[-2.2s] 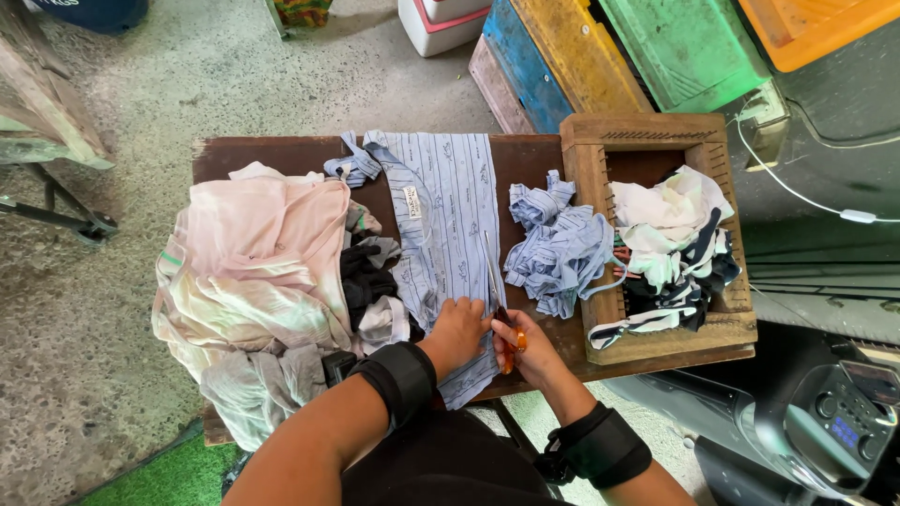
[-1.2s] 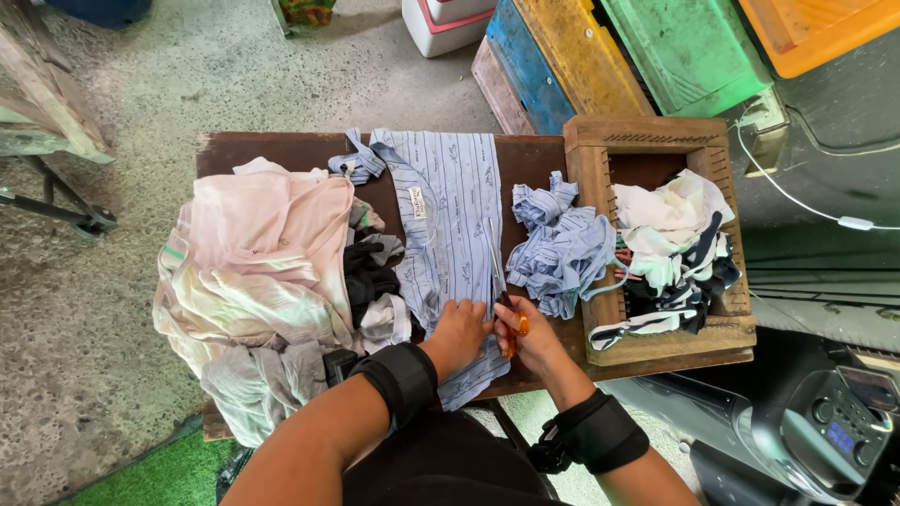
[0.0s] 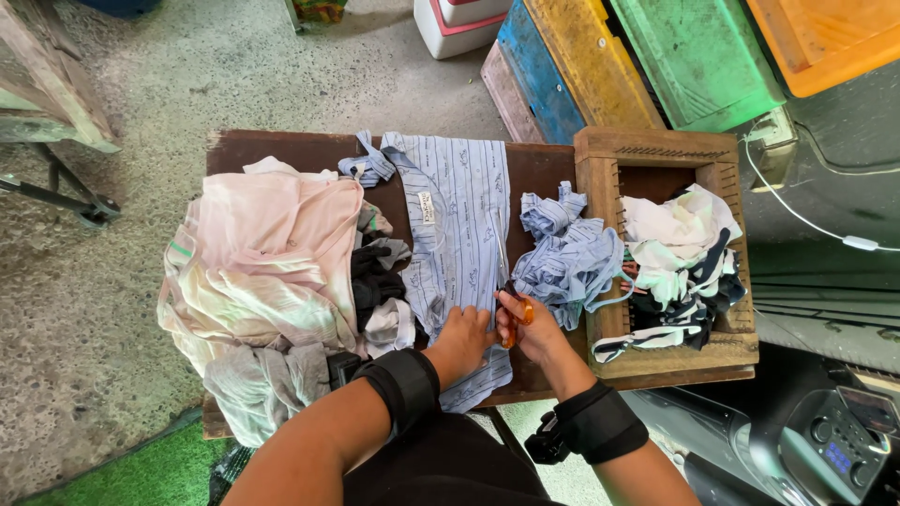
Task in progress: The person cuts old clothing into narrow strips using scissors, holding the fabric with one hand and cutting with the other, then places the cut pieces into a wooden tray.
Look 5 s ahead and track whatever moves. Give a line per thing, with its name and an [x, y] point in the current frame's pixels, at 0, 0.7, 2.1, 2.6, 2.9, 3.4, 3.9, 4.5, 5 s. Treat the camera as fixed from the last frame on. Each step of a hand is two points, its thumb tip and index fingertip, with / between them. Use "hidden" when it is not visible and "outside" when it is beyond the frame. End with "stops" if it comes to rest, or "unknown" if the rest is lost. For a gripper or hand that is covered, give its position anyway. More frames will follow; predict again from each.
orange-handled scissors: [506, 280] [507, 268] [504, 280] [507, 278] [507, 274] [510, 267] stops
left hand: [482, 363]/[489, 338] [490, 345]/[485, 316] [479, 314]/[495, 282] [480, 331]/[492, 291] [481, 335]/[490, 297] [483, 339]/[488, 302] [480, 341]/[484, 312] [478, 340]/[491, 308] [491, 295]/[497, 250]
right hand: [504, 293]/[496, 301] [507, 279]/[501, 288] [501, 298]/[498, 298] [504, 290]/[500, 294] [501, 288]/[498, 291] [505, 279]/[504, 285] stops

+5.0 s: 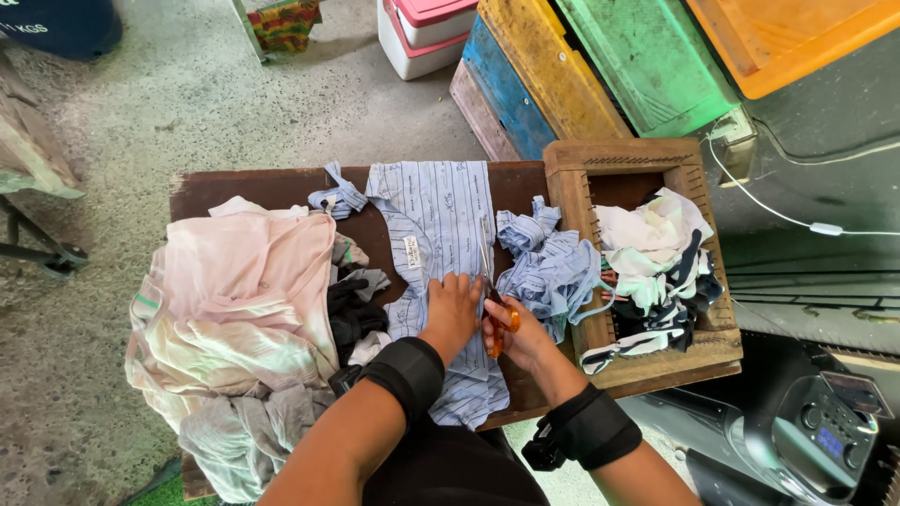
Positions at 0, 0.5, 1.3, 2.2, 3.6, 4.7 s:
orange-handled scissors: [492, 287] [492, 288] [492, 284] [492, 281] [491, 307] [490, 292]
left hand: [476, 320]/[477, 274] [476, 335]/[478, 283] [473, 338]/[478, 297] [472, 347]/[480, 301] [474, 336]/[476, 290] [470, 342]/[471, 308]
right hand: [487, 301]/[488, 306] [486, 301]/[488, 300] [485, 296]/[485, 302] [486, 291]/[487, 298] [490, 320]/[489, 323] [486, 303]/[481, 315]

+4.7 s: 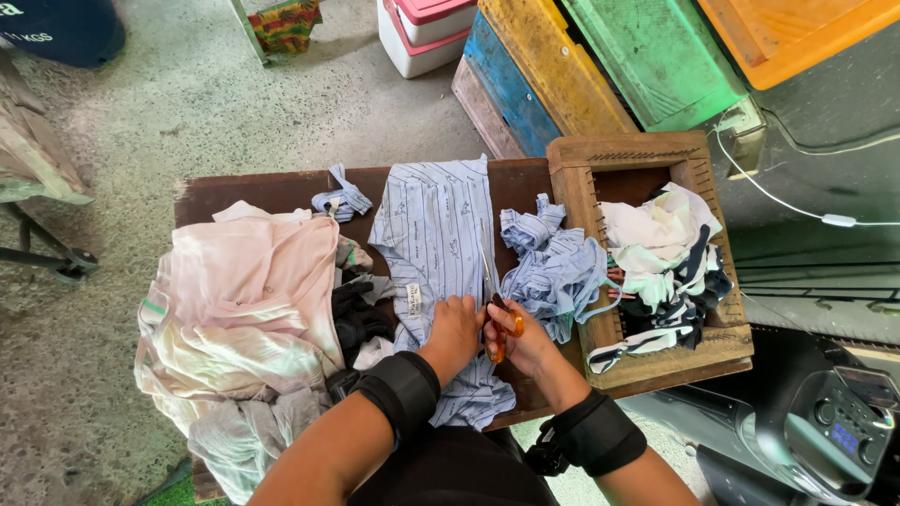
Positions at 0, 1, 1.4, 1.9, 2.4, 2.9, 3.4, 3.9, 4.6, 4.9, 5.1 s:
orange-handled scissors: [495, 294] [495, 284] [499, 293] [495, 284] [496, 281] [497, 281] [496, 275] [496, 268] [496, 265] [496, 265] [495, 276]
left hand: [476, 343]/[477, 308] [478, 351]/[476, 319] [485, 334]/[487, 294] [479, 327]/[480, 293] [480, 333]/[485, 299] [478, 336]/[483, 302] [476, 335]/[479, 316] [474, 335]/[481, 314] [473, 336]/[481, 319] [473, 338]/[484, 321] [482, 359]/[486, 326]
right hand: [492, 305]/[486, 316] [490, 297]/[494, 303] [497, 307]/[494, 312] [489, 297]/[490, 301] [493, 296]/[492, 303] [492, 294]/[493, 301] [493, 288]/[496, 295] [495, 280]/[498, 290] [492, 276]/[496, 284] [491, 277]/[497, 285] [491, 288]/[497, 293]

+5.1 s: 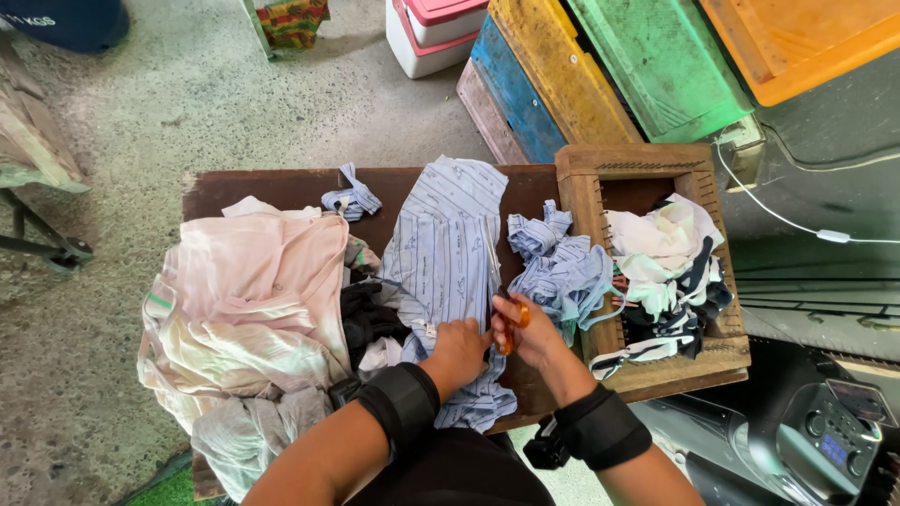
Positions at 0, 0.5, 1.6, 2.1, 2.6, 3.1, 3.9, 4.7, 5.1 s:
left hand: [483, 368]/[488, 335] [485, 334]/[485, 296] [481, 346]/[483, 317] [483, 353]/[483, 324] [481, 317]/[487, 281] [481, 320]/[477, 300] stops

